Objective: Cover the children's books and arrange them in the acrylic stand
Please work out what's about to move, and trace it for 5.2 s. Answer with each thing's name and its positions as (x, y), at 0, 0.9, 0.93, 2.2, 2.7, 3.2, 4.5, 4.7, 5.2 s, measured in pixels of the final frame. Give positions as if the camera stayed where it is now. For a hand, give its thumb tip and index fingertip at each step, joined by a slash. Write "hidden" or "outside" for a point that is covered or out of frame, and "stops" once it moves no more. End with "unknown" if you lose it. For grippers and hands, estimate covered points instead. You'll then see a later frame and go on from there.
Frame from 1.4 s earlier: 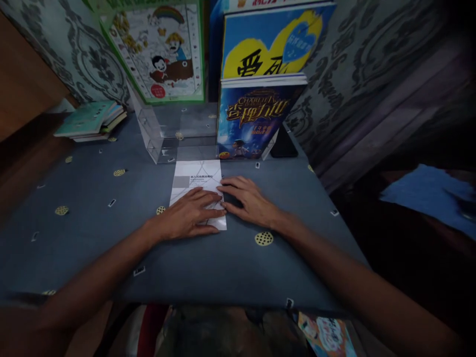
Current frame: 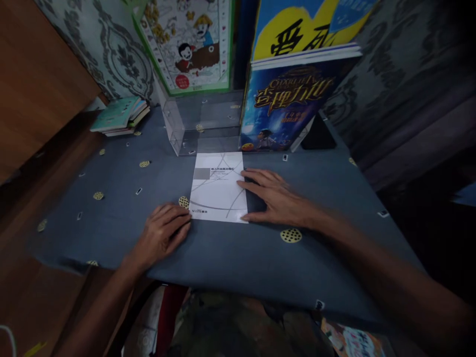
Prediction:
white booklet: (218, 185) (218, 184) (218, 184) (218, 187) (218, 188) (201, 198) (182, 190) stops
left hand: (187, 224)/(194, 219) (189, 226)/(196, 220) (189, 226)/(197, 220) (203, 171)/(205, 165) (203, 167)/(203, 161) (200, 168)/(205, 161) (212, 194)/(218, 179) (213, 194)/(218, 179) (188, 174)/(190, 170)
right hand: (240, 216)/(234, 183) (206, 265)/(192, 224) (206, 265)/(192, 223) (230, 185)/(222, 178) (234, 170)/(230, 160) (229, 190)/(228, 182) (217, 211)/(212, 215) (216, 212)/(210, 214) (217, 210)/(209, 210)

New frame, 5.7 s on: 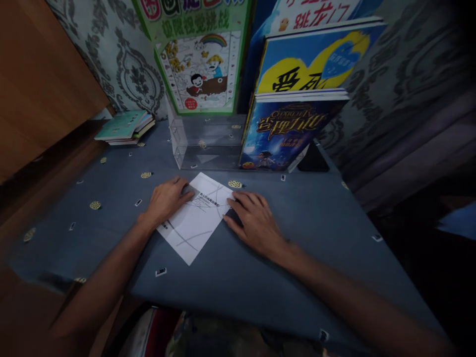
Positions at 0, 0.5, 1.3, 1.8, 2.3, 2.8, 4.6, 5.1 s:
white booklet: (196, 215) (204, 221) (210, 222) (210, 223) (210, 225) (210, 220) (196, 175) (205, 192)
left hand: (191, 192)/(187, 189) (190, 190)/(189, 190) (192, 189)/(194, 184) (191, 184)/(191, 181) (188, 179)/(185, 177) (196, 191)/(197, 182) (184, 179)/(186, 170) (200, 191)/(204, 193)
right hand: (225, 213)/(225, 202) (233, 211)/(229, 196) (226, 214)/(229, 195) (226, 215)/(228, 196) (227, 216)/(229, 196) (227, 215)/(228, 194) (235, 181)/(227, 190) (238, 193)/(223, 185)

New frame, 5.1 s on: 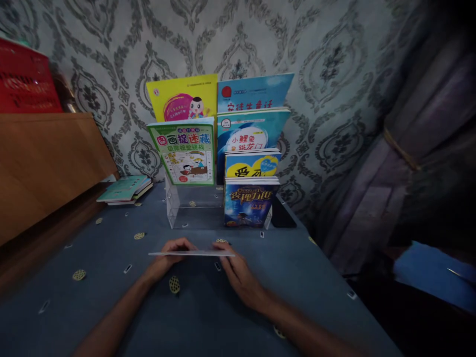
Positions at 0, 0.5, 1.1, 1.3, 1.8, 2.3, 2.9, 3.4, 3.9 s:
white booklet: (193, 254) (189, 257) (186, 252) (185, 253) (185, 253) (185, 259) (197, 236) (196, 243) (198, 243)
left hand: (189, 253)/(193, 254) (191, 258)/(193, 259) (184, 261)/(194, 256) (183, 261)/(193, 260) (185, 267)/(193, 259) (181, 265)/(193, 259) (149, 201)/(169, 205) (172, 170)/(176, 159) (174, 170)/(177, 158)
right hand: (221, 254)/(209, 245) (221, 256)/(210, 245) (221, 254)/(209, 242) (221, 255)/(209, 243) (219, 255)/(207, 246) (221, 254)/(209, 245) (221, 247)/(219, 256) stops

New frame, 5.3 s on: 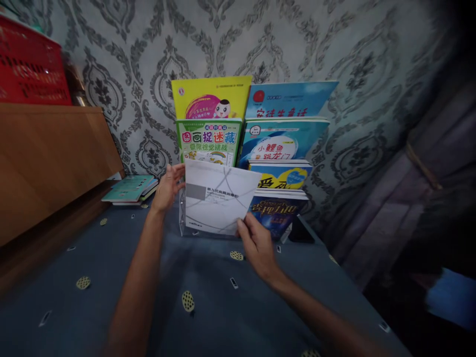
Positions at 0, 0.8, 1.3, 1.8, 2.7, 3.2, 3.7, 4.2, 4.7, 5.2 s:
white booklet: (217, 199) (200, 147) (205, 147) (205, 175) (202, 173) (200, 176) (203, 183) (201, 184) (202, 185) (202, 188)
left hand: (167, 162)/(189, 165) (188, 174)/(186, 168) (187, 173)/(186, 163) (187, 171)/(187, 163) (183, 168)/(186, 165) (181, 168)/(185, 169) (180, 169)/(183, 174) (182, 169)/(184, 173) (178, 166)/(182, 174) (167, 163)/(185, 169)
right hand: (237, 220)/(240, 233) (224, 160)/(229, 171) (224, 164)/(228, 173) (228, 178)/(226, 186) (219, 188)/(220, 193) (219, 190)/(217, 191) (221, 187)/(220, 186) (220, 188)/(217, 188) (221, 187)/(219, 182) (222, 191)/(218, 185)

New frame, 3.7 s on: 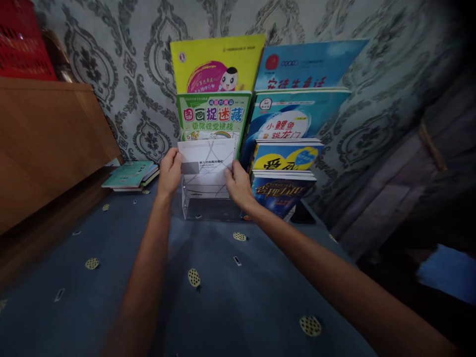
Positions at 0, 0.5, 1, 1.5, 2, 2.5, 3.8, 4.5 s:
white booklet: (206, 167) (205, 167) (205, 168) (207, 171) (206, 174) (206, 178) (206, 183) (208, 188)
left hand: (182, 151)/(185, 157) (184, 151)/(186, 156) (181, 147)/(185, 156) (169, 143)/(187, 151) (165, 142)/(185, 152) (158, 142)/(183, 149) (154, 139)/(181, 148) (154, 144)/(178, 155)
right hand: (225, 170)/(224, 169) (224, 172)/(221, 171) (226, 170)/(223, 165) (227, 174)/(223, 167) (226, 177)/(222, 171) (227, 182)/(223, 175) (229, 187)/(222, 180) (236, 218)/(232, 206)

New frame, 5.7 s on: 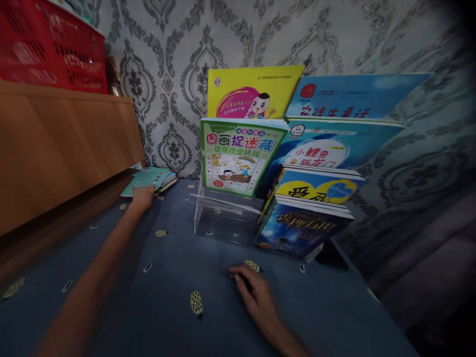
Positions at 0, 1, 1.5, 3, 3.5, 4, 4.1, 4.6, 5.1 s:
teal book: (145, 181) (159, 237) (165, 253) (168, 249) (168, 249) (168, 249) (168, 249) (168, 249) (168, 258)
left hand: (152, 194)/(155, 187) (172, 216)/(168, 211) (165, 200)/(163, 196) (173, 183)/(169, 176) (169, 173)/(166, 173) unknown

